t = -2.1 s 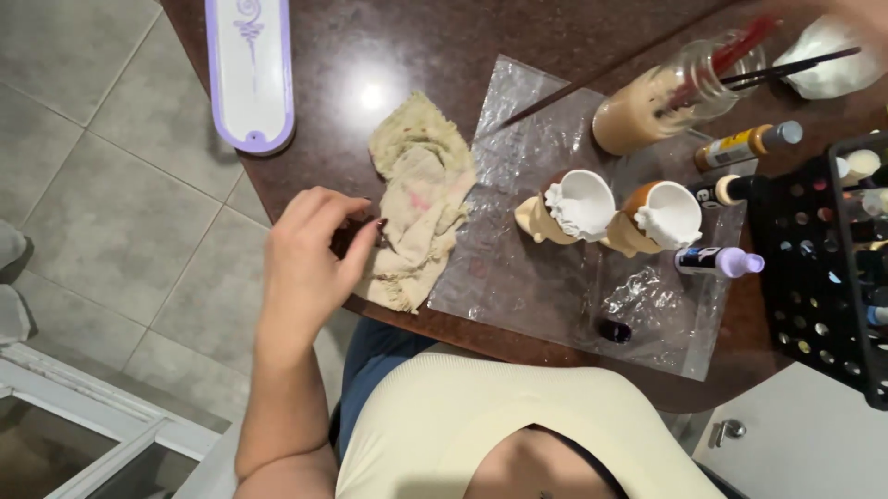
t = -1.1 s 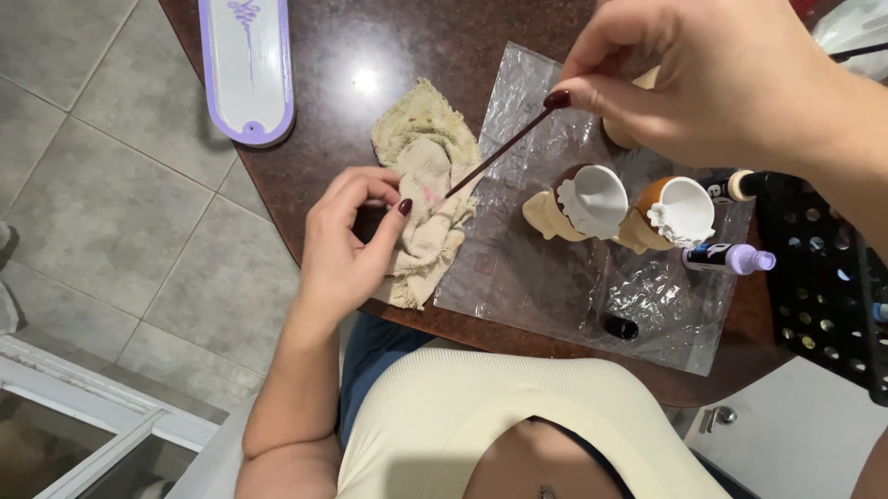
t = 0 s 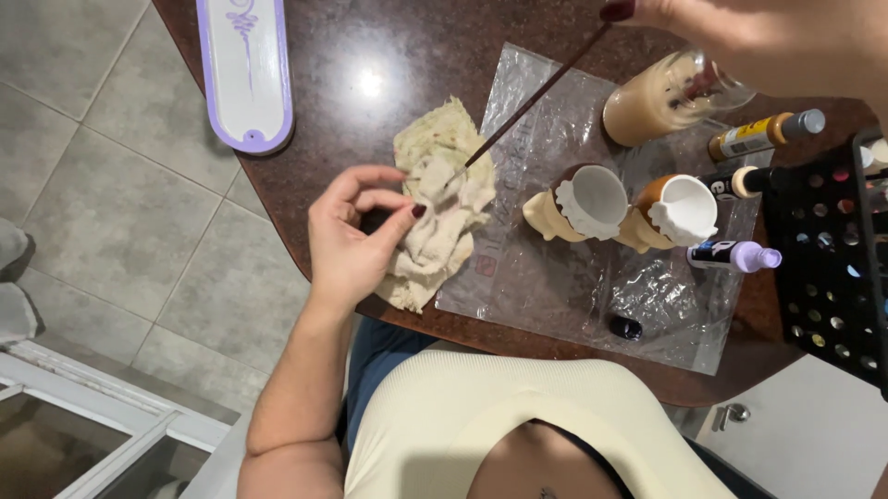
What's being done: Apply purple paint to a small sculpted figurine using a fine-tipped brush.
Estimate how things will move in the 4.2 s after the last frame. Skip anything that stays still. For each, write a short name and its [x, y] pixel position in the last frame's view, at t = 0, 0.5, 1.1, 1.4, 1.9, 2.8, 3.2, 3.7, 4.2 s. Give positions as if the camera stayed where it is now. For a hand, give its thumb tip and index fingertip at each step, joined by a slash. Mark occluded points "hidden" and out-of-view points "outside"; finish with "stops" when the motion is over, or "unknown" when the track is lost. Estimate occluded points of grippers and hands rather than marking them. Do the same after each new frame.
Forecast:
fine-tipped dark red paintbrush: [558, 75] [567, 61] [489, 129] [503, 112] [491, 114] [487, 165] [491, 154] [498, 150] [497, 144]
stained beige rag: [438, 202] [427, 181] [438, 110] [435, 168] stops
left hand: [416, 211]/[399, 177] [436, 205]/[433, 174] [461, 172]/[470, 152] [444, 222]/[417, 156] [442, 222]/[414, 154] [445, 218]/[388, 120] stops
right hand: [647, 20]/[631, 30] [627, 19]/[618, 16] [491, 162]/[491, 124] [499, 117]/[491, 113] [484, 127]/[473, 119] [483, 160]/[474, 160] [490, 147]/[477, 139] [488, 157]/[480, 149] [484, 158]/[476, 148]

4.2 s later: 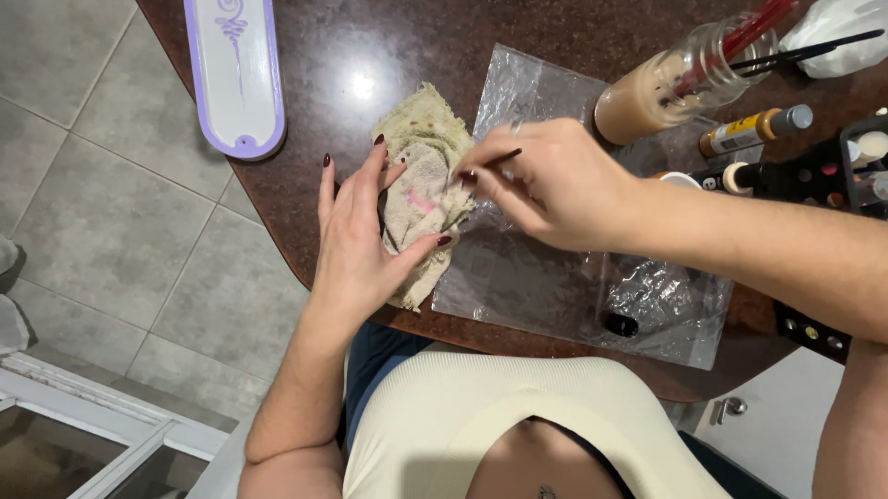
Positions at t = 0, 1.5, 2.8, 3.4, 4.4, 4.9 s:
fine-tipped dark red paintbrush: [486, 164] [799, 327] [758, 336] [776, 365] [724, 288] [751, 287]
figurine pot with dark brown hair: [566, 210] [566, 210] [566, 210] [527, 187] [645, 348] [651, 314]
left hand: [437, 237]/[378, 143] [399, 184]/[403, 201] [575, 233]/[585, 192] [515, 173]/[509, 177] [609, 314]/[610, 327] [621, 364]/[654, 279]
right hand: [473, 177]/[466, 168] outside/[861, 386] [806, 369]/[778, 366] [798, 384]/[785, 377] [620, 408]/[712, 299] [599, 365]/[707, 320]

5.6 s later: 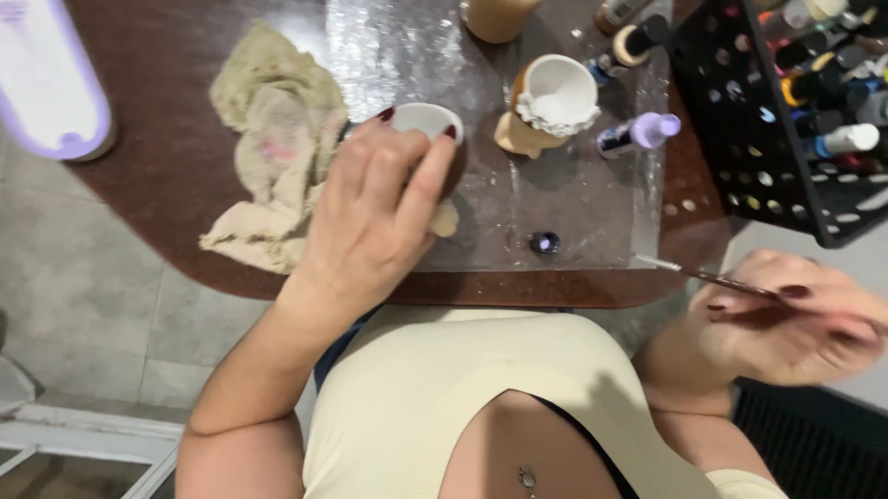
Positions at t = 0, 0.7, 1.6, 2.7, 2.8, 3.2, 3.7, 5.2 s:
fine-tipped dark red paintbrush: [740, 287] [620, 266] outside outside outside outside outside outside
figurine pot with dark brown hair: [423, 159] [462, 137] [694, 72] [574, 27] [581, 34] [586, 46] [582, 45] [608, 37]
left hand: [423, 207]/[448, 140] [486, 163]/[501, 125] [663, 148]/[880, 100] unknown
right hand: [841, 329]/[812, 286] [582, 252]/[588, 246] outside outside/[867, 196] outside [887, 248]/[824, 238] outside/[806, 243] outside

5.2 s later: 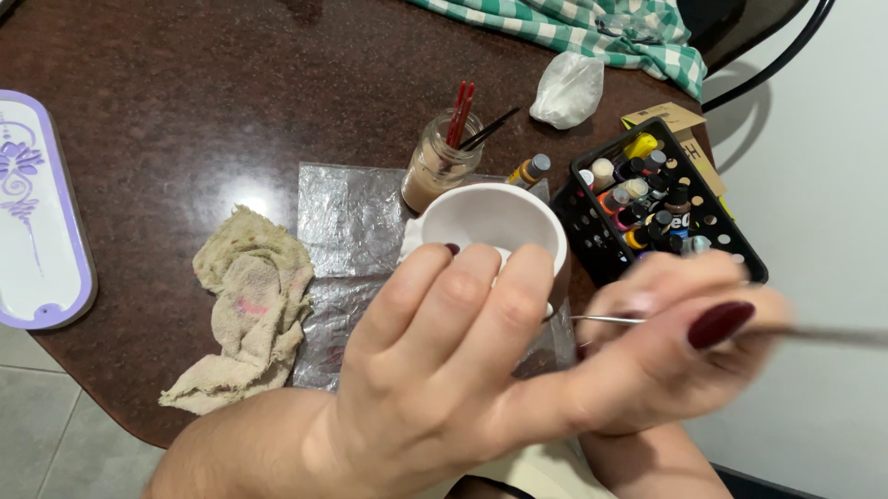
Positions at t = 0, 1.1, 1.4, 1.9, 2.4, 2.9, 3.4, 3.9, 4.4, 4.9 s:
fine-tipped dark red paintbrush: [763, 330] [589, 267] [561, 275] [569, 250] [533, 361] [448, 332] [437, 334] [482, 315] [472, 319] [520, 358]
figurine pot with dark brown hair: [491, 238] [481, 304] [463, 309] [426, 308] [394, 252] [348, 289] [323, 320] [355, 362] [372, 365] [382, 401]
small black cap of purple paint: [487, 357] [487, 357] [487, 357] [487, 357] [487, 357] [423, 326] [404, 304] [403, 289] stops
left hand: [542, 303]/[668, 302] [416, 368]/[450, 240] [414, 363]/[433, 268] [396, 364]/[398, 281] [422, 320]/[359, 264] [400, 326]/[321, 327] [372, 344]/[309, 361] [355, 396]/[357, 413] [376, 409]/[373, 422] [411, 426]/[380, 465]
right hand: [716, 326]/[694, 310] [491, 361]/[572, 243] [477, 374]/[543, 243] [487, 376]/[560, 245] [494, 370]/[505, 331] [433, 340]/[423, 321] [423, 319]/[413, 294] [431, 313]/[429, 311] [430, 316]/[429, 314] [541, 355]/[552, 342]

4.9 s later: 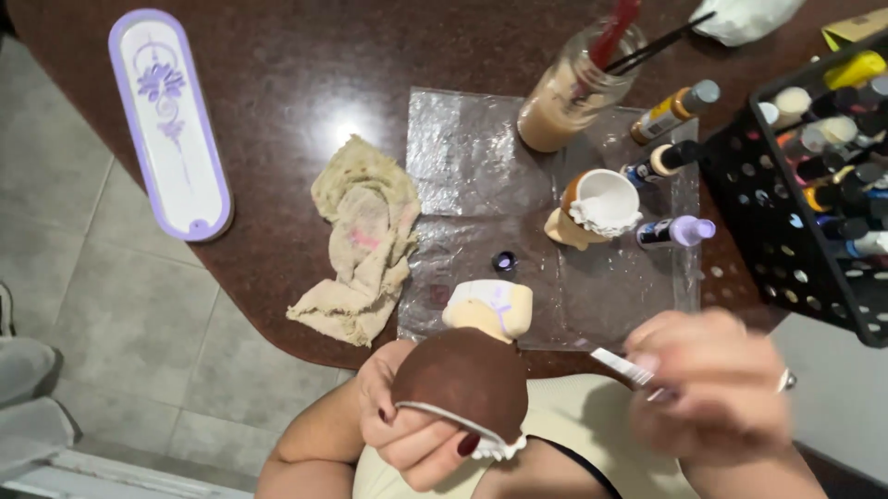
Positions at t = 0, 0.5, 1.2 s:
fine-tipped dark red paintbrush: [649, 383] [565, 405] [572, 414]
left hand: [496, 403]/[459, 439] [442, 435]/[441, 447] unknown
right hand: [683, 390]/[701, 371] [550, 426]/[570, 410] [500, 436]/[527, 431]

